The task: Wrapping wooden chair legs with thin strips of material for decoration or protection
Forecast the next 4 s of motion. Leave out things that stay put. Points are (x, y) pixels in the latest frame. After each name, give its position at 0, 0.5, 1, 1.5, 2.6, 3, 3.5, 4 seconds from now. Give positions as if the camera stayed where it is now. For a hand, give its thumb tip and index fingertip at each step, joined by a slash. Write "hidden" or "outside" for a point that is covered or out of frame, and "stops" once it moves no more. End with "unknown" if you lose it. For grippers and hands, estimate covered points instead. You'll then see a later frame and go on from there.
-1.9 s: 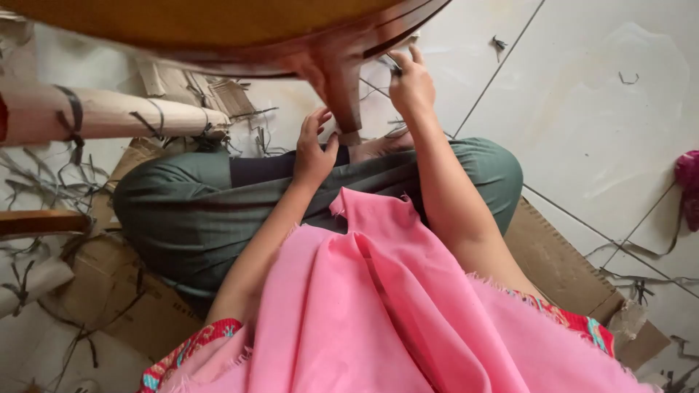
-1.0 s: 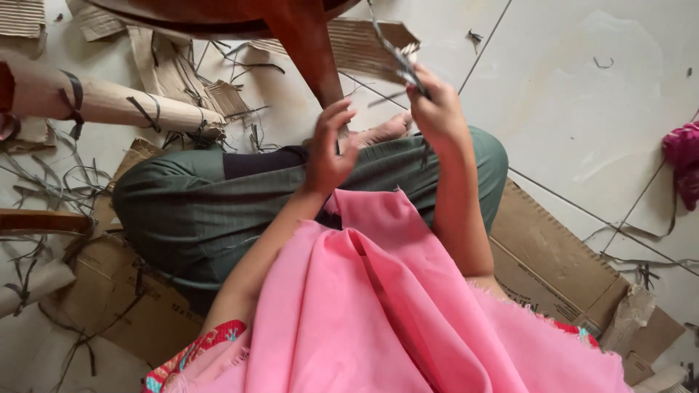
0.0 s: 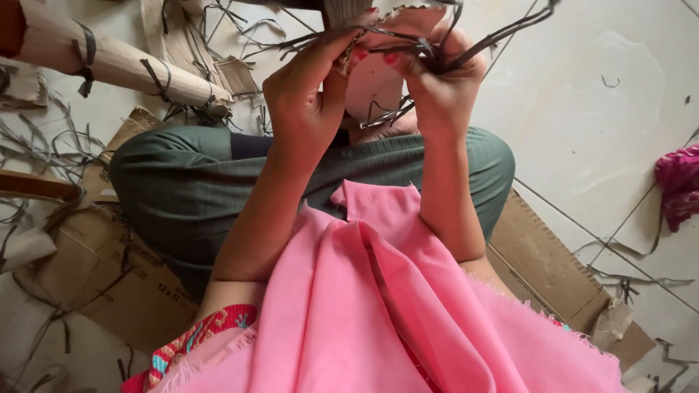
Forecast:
corrugated cardboard sheet: (382, 63) (360, 53) (358, 65) (352, 81) (358, 68) (369, 53) (349, 73) (341, 80)
bundle of black strips: (431, 55) (416, 49) (425, 64) (408, 78) (431, 38) (442, 34) (427, 55) (423, 60)
left hand: (339, 51)/(357, 30) (340, 45)/(330, 31) (332, 56)/(313, 69) (321, 72)/(329, 63) (323, 36)/(308, 23) (315, 43)/(312, 33) (309, 42)/(298, 18) (299, 41)/(298, 18)
right hand: (389, 54)/(410, 42) (382, 40)/(399, 45) (390, 47)/(445, 57) (396, 59)/(387, 59) (403, 31)/(414, 24) (405, 32)/(417, 14) (380, 59)/(390, 36) (389, 65)/(377, 44)

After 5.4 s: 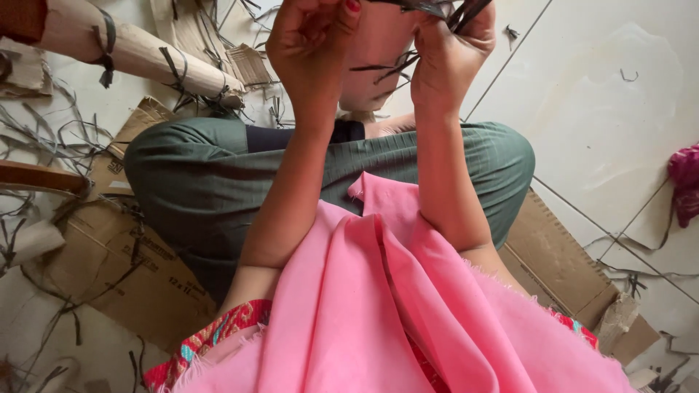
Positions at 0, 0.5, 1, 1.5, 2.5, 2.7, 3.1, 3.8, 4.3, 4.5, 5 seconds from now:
corrugated cardboard sheet: (377, 52) (380, 39) (385, 44) (385, 49) (391, 47) (390, 45) (391, 42) (377, 45) (366, 50) (365, 53) (363, 55)
bundle of black strips: (448, 16) (438, 18) (480, 65) (434, 60) (408, 86) stops
thin black tying strip: hidden hidden (415, 23) (401, 15) (471, 8) (473, 9) (533, 15) (425, 33) (412, 22) (411, 25) (407, 29)
left hand: (353, 4)/(341, 6) (384, 26)/(357, 17) (385, 22)/(353, 9) (390, 22)/(354, 13) (392, 22)/(357, 12) (393, 21)/(357, 9) (393, 21)/(354, 10) (355, 31)/(348, 14) (353, 25)/outside (356, 25)/outside (346, 17)/(352, 12)
right hand: (422, 11)/(450, 10) (425, 15)/(418, 7) (466, 55)/(447, 83) (430, 79)/(490, 35) (534, 48)/(514, 58) (538, 51)/(517, 63) (551, 48)/(528, 61) (405, 31)/outside (356, 34)/(371, 12) (359, 36)/(376, 19) (355, 34)/(392, 26)

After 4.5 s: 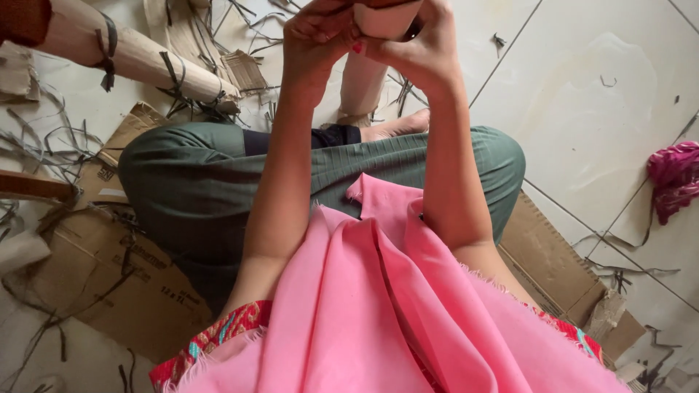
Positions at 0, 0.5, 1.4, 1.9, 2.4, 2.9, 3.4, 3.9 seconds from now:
corrugated cardboard sheet: (369, 59) (368, 62) (369, 51) (370, 56) (380, 33) (378, 47) stops
thin black tying strip: (413, 33) (410, 37) (363, 37) (351, 51) (365, 48) (399, 45) (411, 46) (408, 54)
left hand: (360, 32)/outside (353, 25)/(358, 20) (344, 39)/(349, 46) (343, 61)/(343, 70) (380, 72)/(383, 74) (382, 50)/(387, 47) (393, 42)/(398, 43) (390, 51)/(402, 47)
right hand: (363, 43)/(379, 27) (358, 41)/(394, 34) (364, 37)/(404, 49) (358, 31)/(394, 66) (376, 57)/(368, 57) (401, 55)/(400, 67) (417, 69)/(416, 67) (396, 65)/(402, 61)

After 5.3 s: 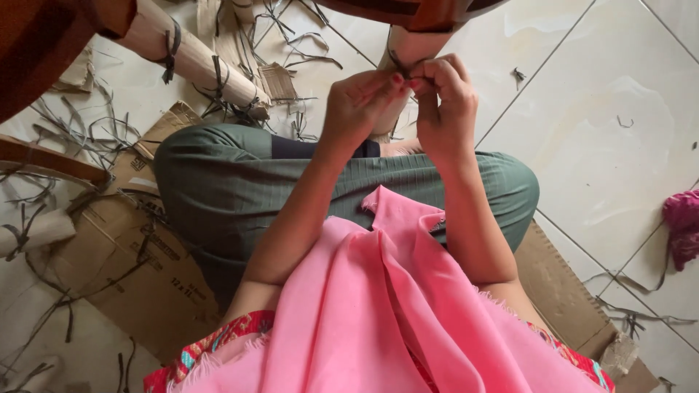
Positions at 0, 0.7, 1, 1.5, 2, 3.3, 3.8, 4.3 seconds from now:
left hand: (399, 82)/(407, 80) (389, 77)/(387, 79) (382, 54)/(380, 54) (388, 49)/(379, 55) (377, 46)/(382, 47) (398, 59)/(402, 68) (397, 67)/(395, 68) (391, 54)/(389, 61)
right hand: (422, 78)/(414, 82) (416, 80)/(408, 87) (446, 69)/(431, 73) (392, 82)/(384, 89) (426, 78)/(423, 78) (407, 79)/(398, 78) (407, 61)/(422, 64) (409, 80)/(396, 73)

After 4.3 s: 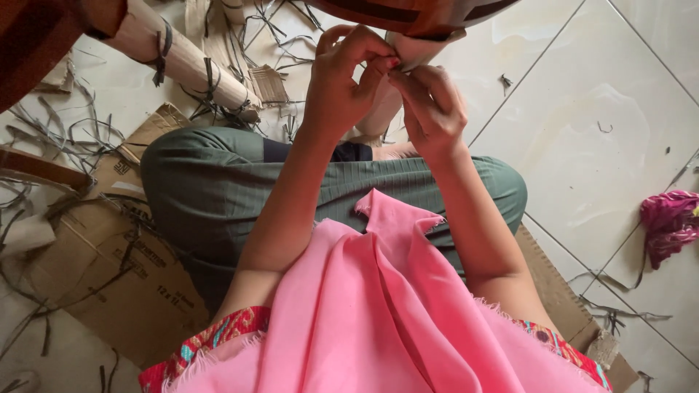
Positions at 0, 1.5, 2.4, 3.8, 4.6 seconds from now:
left hand: (388, 55)/(386, 62) (383, 73)/(359, 65) (391, 69)/(393, 65) (387, 79)/(374, 61) (375, 125)/(367, 122)
right hand: (407, 81)/(394, 74) (401, 78)/(398, 64) (406, 79)/(401, 72) (394, 79)/(399, 76) (427, 129)/(429, 125)

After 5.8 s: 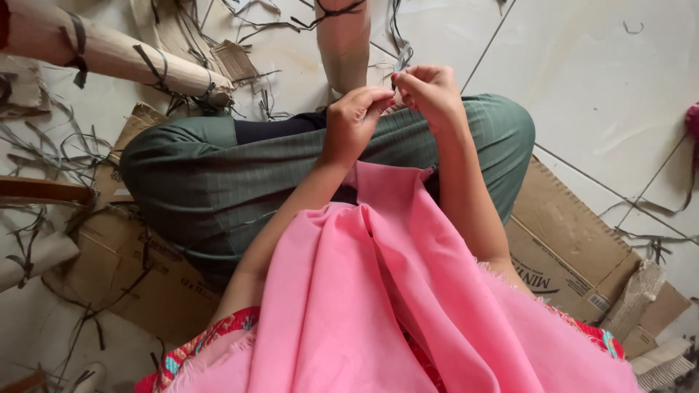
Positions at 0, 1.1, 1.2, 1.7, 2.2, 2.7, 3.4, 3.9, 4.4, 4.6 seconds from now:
thin black tying strip: (394, 85) (435, 9) (425, 6) (397, 73) (375, 39) (358, 73) (350, 84) (344, 78) (341, 78) (332, 69)
left hand: (388, 99)/(390, 94) (306, 75)/(302, 65) (302, 65)/(299, 52) (302, 28)/(300, 11) (282, 69)/(282, 64) (351, 80)/(348, 75) (350, 87)/(351, 79) (339, 80)/(344, 75) (336, 85)/(333, 63) (332, 77)/(315, 58)
right hand: (394, 76)/(398, 89) (473, 24)/(462, 31) (447, 14)/(438, 24) (366, 22)/(375, 44) (383, 41)/(383, 51) (361, 90)/(363, 98) (340, 88)/(352, 88) (359, 75)/(348, 78) (356, 77)/(346, 74) (356, 78)/(349, 81)

